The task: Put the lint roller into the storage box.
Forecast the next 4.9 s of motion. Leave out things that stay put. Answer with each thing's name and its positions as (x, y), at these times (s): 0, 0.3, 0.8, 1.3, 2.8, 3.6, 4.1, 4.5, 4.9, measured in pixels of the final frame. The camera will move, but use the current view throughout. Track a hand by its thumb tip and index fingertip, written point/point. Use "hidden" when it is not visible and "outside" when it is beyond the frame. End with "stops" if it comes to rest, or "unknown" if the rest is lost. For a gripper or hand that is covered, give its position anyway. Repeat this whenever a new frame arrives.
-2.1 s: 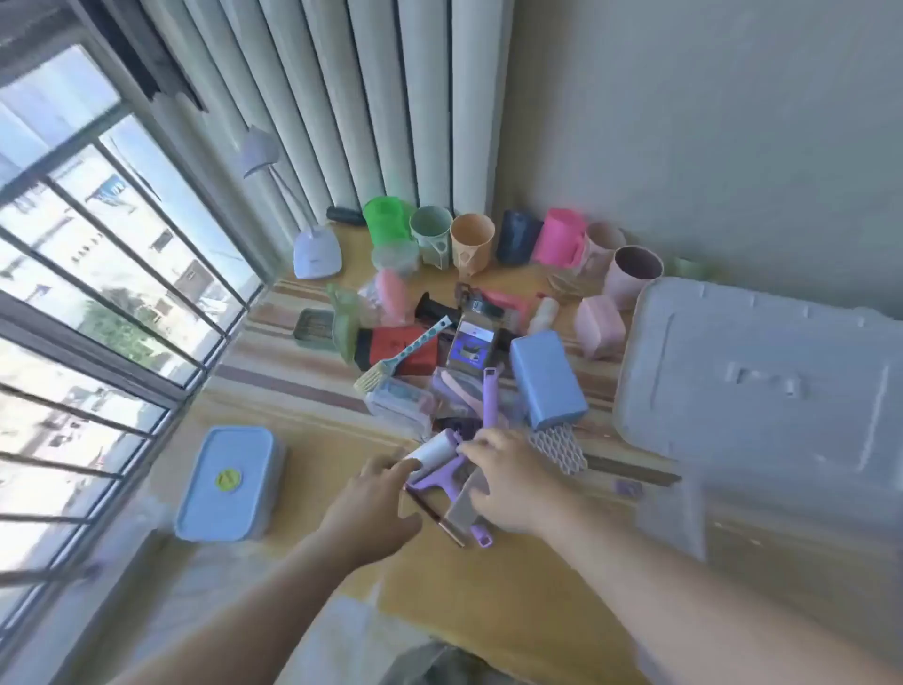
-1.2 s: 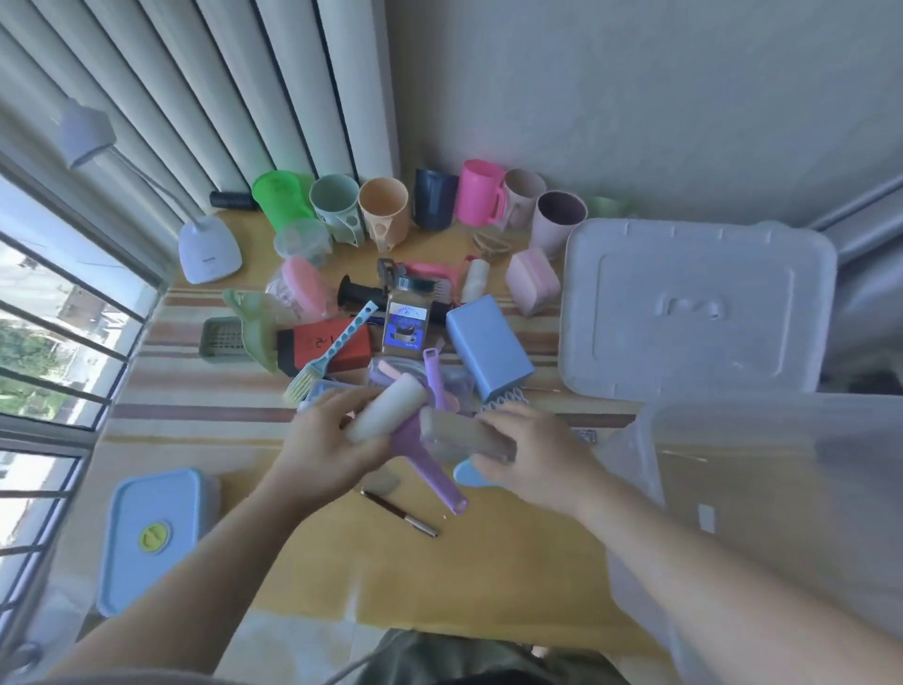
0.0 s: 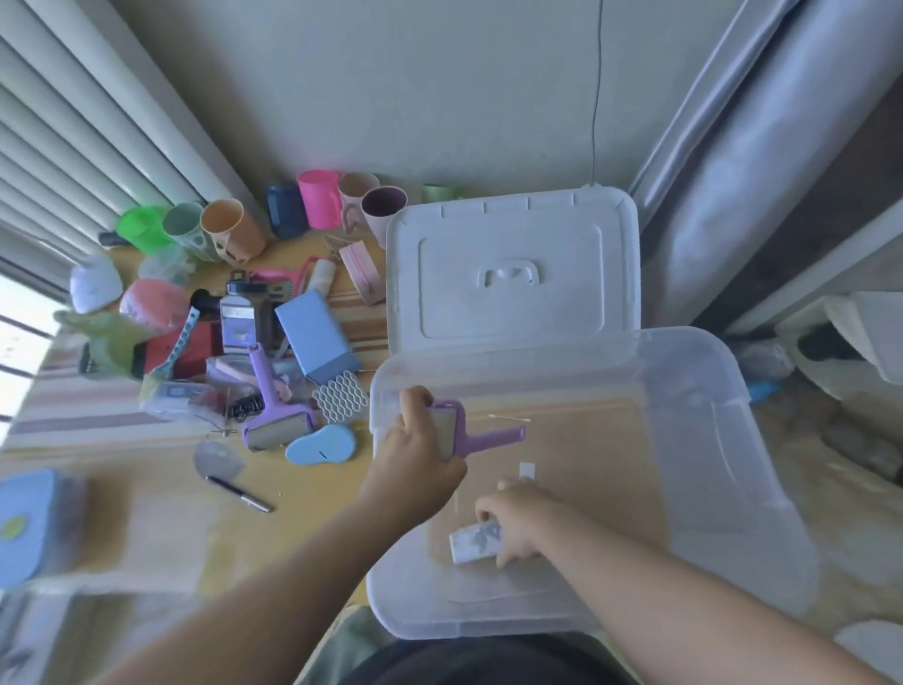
purple lint roller with white roll: (460, 436) (464, 452) (482, 466) (453, 447) (451, 437) stops
purple lint roller with gray roll: (274, 411) (274, 411) (274, 411) (274, 411) (281, 402) (503, 450) (492, 486) (557, 441) (530, 438)
blue oval correction tape: (320, 446) (320, 446) (320, 446) (320, 446) (285, 419) (545, 527) (553, 533) stops
left hand: (447, 459)/(437, 411) (451, 464)/(458, 412) (482, 491)/(469, 414) (408, 506)/(425, 482) (272, 440)/(255, 434) (483, 458)/(484, 442) (491, 448)/(506, 443) (492, 449)/(490, 415) (477, 482)/(486, 440)
right hand: (499, 562)/(486, 523) (525, 508)/(512, 487) (516, 497)/(523, 503) (460, 479)/(458, 480) (263, 439)/(280, 431) (553, 562)/(555, 513) (542, 482)/(537, 458) (555, 467)/(557, 473) (530, 462)/(536, 467)

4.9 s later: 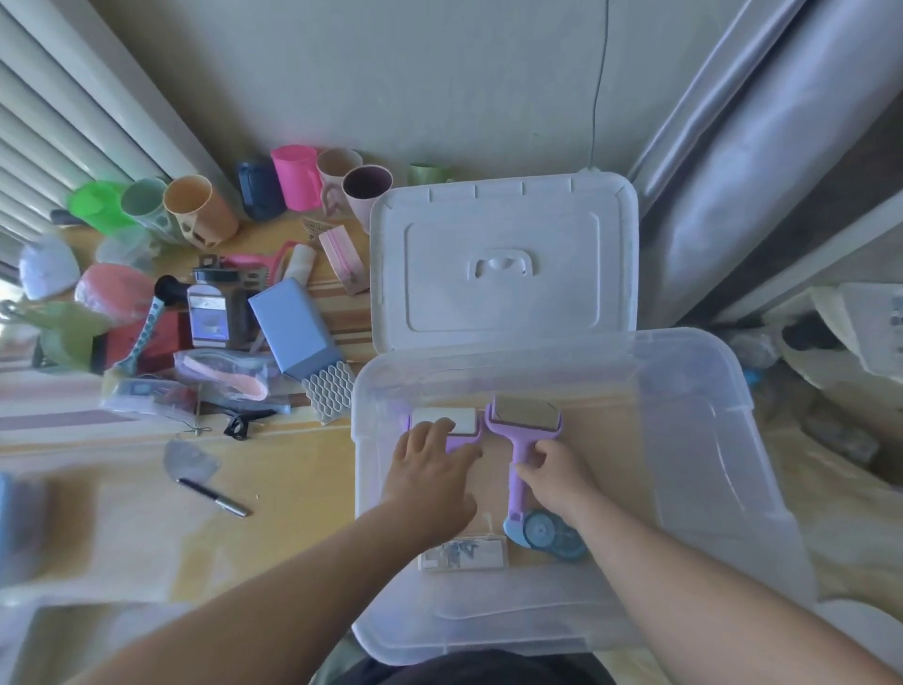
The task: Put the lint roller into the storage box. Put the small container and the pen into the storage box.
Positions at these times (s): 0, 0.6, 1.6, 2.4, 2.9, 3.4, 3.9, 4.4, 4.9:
purple lint roller with gray roll: (522, 438) (514, 453) (514, 453) (514, 453) (514, 453) (514, 453) (514, 453) (514, 453) (540, 427)
small clear plastic container: (151, 400) (151, 400) (160, 410) (329, 368) (472, 479) (491, 475) (496, 512) (497, 482) (472, 487)
black and silver pen: (214, 497) (214, 497) (217, 498) (474, 482) (470, 556) hidden hidden hidden (417, 468)
left hand: (467, 488)/(476, 443) (327, 377)/(333, 342) (127, 433)/(146, 381) (305, 369)/(301, 351) (464, 472)/(451, 457) (475, 495)/(466, 452) (457, 547)/(462, 522) (446, 542)/(444, 536) (415, 517)/(420, 516)
right hand: (521, 463)/(528, 467) (438, 397)/(436, 359) (256, 489)/(258, 490) (510, 489)/(518, 485) (558, 508)/(553, 512) (510, 513)/(499, 444) (514, 559)/(470, 462) (511, 515)/(471, 439) (530, 448)/(537, 438)

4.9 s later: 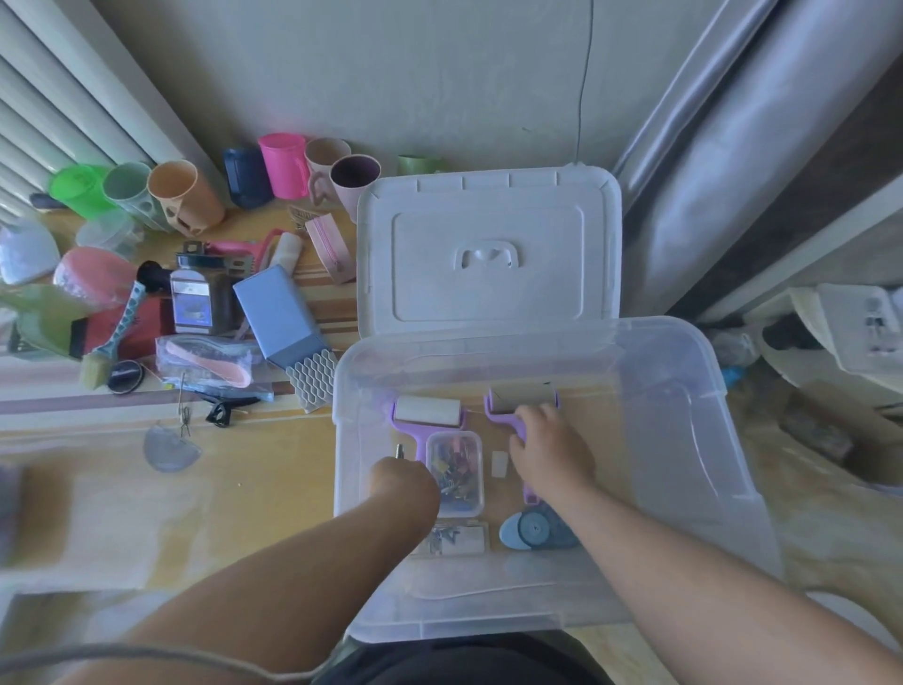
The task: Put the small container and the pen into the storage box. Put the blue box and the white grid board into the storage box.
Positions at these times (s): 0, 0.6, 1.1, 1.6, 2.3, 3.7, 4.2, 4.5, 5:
purple lint roller with gray roll: (522, 415) (504, 421) (502, 428) stops
blue box: (279, 315) (279, 315) (279, 315) (275, 309) (254, 306) (603, 486) (622, 500) (614, 463) (614, 463)
white grid board: (312, 379) (312, 379) (312, 379) (312, 379) (312, 379) (312, 379) (312, 379) (312, 379) (292, 374)
blue dotted brush: (116, 333) (116, 333) (116, 333) (129, 322) (134, 354) stops
left hand: (397, 502)/(403, 502) (437, 511)/(446, 460) (395, 394)/(414, 368) (117, 389)/(115, 356) (209, 320)/(210, 246) (603, 529)/(572, 448) (536, 477)/(556, 452) (262, 364)/(272, 340) (176, 447)/(152, 413)
right hand: (513, 436)/(520, 426) (506, 467)/(508, 455) (435, 400)/(431, 373) (245, 353)/(265, 297) (218, 292)/(207, 260) (575, 448)/(609, 416) (584, 444)/(597, 422) (406, 345)/(402, 345) (272, 392)/(294, 342)

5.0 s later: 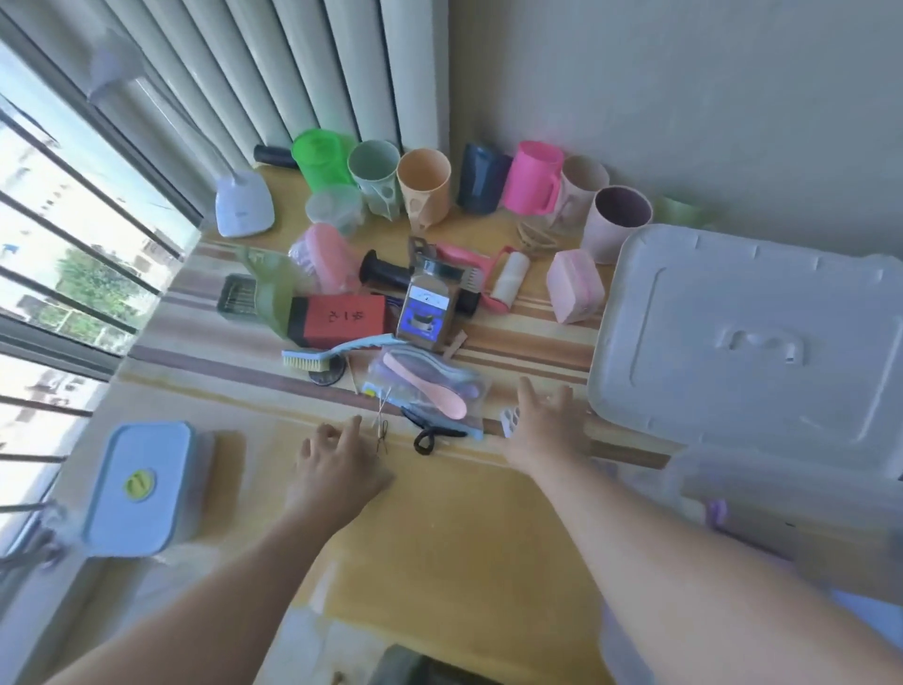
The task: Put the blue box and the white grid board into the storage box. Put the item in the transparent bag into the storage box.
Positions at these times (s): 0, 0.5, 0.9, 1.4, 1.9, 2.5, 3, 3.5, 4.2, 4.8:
white grid board: (512, 421) (505, 430) (726, 484) outside outside stops
clear plastic protractor: (377, 482) (385, 499) (642, 487) outside outside hidden hidden hidden hidden hidden
transparent bag of utensils: (425, 388) (425, 388) (425, 388) (425, 388) (425, 388) (425, 388) (425, 388) (428, 389) (440, 373) (776, 507)
left hand: (384, 471)/(358, 422) (389, 488)/(376, 480) (608, 448)/(619, 456) (865, 683)/(888, 678) outside/(826, 666) outside/(748, 659) (761, 548)/(803, 541) (390, 415)/(378, 361) (411, 378)/(414, 330) (853, 505)/(797, 459)
right hand: (489, 436)/(518, 384) (504, 452)/(508, 400) (715, 536)/(759, 417) outside outside/(876, 669) outside/(786, 662) (813, 594)/(791, 568) (492, 425)/(489, 382) (482, 423)/(474, 333) outside/(877, 534)

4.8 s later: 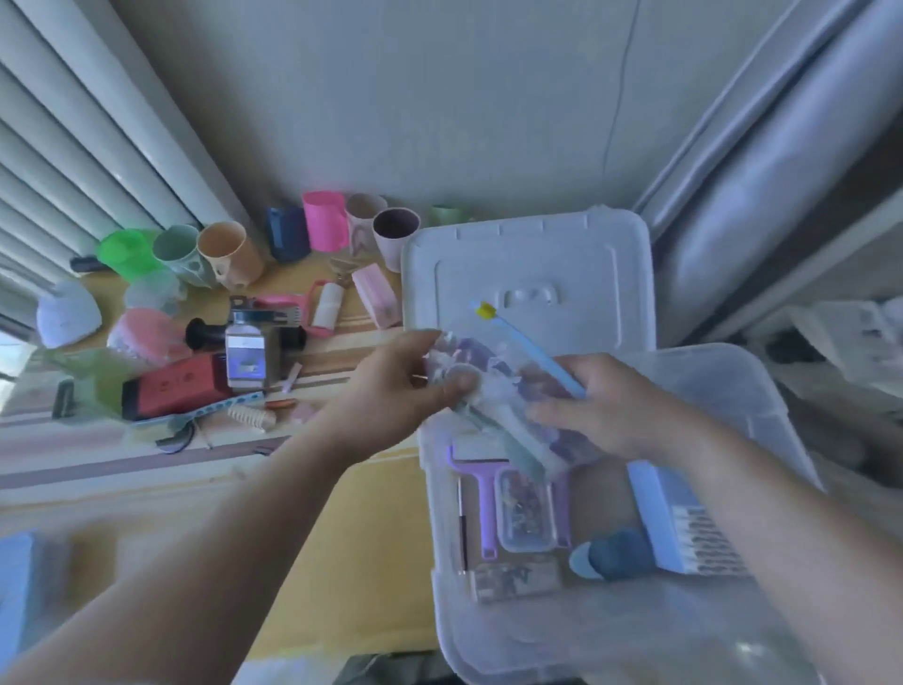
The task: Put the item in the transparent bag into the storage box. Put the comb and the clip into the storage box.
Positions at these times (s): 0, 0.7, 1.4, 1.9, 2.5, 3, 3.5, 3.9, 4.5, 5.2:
transparent bag of utensils: (505, 407) (605, 502) (620, 498) (615, 491) (610, 482) stops
cream hair claw clip: (251, 417) (251, 417) (251, 417) (251, 417) (249, 434) (331, 373) (559, 520) (536, 572) (536, 578) hidden
black hair claw clip: (286, 458) (286, 458) (286, 458) (286, 458) (283, 458) (426, 357) (587, 573) (573, 574) (577, 569) hidden
left hand: (476, 378)/(464, 363) (608, 516)/(586, 445) (534, 445)/(558, 432) (229, 457)/(258, 413) (251, 447)/(246, 426) (347, 386)/(345, 377) (573, 530)/(549, 499) (502, 575)/(513, 552) (511, 596)/(504, 592) (225, 474)/(233, 451)
right hand: (525, 412)/(512, 394) (649, 522)/(653, 505) (610, 538)/(618, 540) (297, 403)/(286, 404) (280, 472)/(292, 457) (425, 384)/(433, 359) (625, 571)/(591, 553) (599, 592)/(574, 550) (598, 564)/(583, 548) (313, 414)/(310, 412)

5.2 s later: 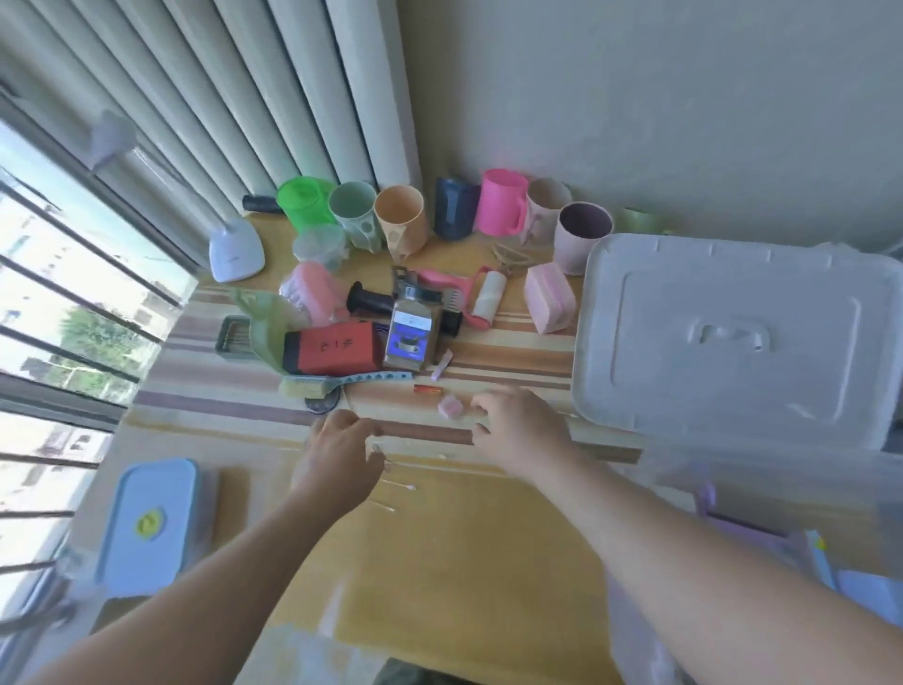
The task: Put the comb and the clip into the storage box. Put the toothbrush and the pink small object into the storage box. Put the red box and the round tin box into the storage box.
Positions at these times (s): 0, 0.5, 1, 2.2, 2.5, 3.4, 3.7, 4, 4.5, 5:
blue dotted brush: (346, 380) (364, 392) (417, 429) (721, 606) (759, 569) (737, 492) stops
small pink cube: (451, 407) (467, 413) (487, 422) (715, 675) (715, 675) (715, 675) (715, 675) hidden hidden hidden
red box: (332, 349) (332, 349) (332, 349) (332, 349) (332, 349) (332, 349) (332, 349) (332, 349) (345, 349) (356, 359)
jar with blue label and round lid: (413, 331) (413, 331) (413, 331) (413, 331) (413, 331) (413, 331) (413, 331) (413, 331) (406, 331) (424, 354)
left hand: (372, 457)/(378, 432) (313, 421)/(317, 398) (369, 460)/(387, 431) (677, 583)/(693, 574) (763, 582)/(761, 557) (771, 598)/(794, 547) (571, 430)/(583, 401) (350, 389)/(349, 340) (325, 380)/(327, 320) (333, 387)/(342, 330)
right hand: (479, 419)/(471, 415) (436, 417)/(443, 407) (475, 438)/(463, 390) outside/(769, 645) (835, 606)/(816, 579) (765, 576)/(755, 525) (701, 476)/(688, 448) (464, 394)/(457, 338) (398, 339)/(412, 288) (399, 371)/(426, 310)

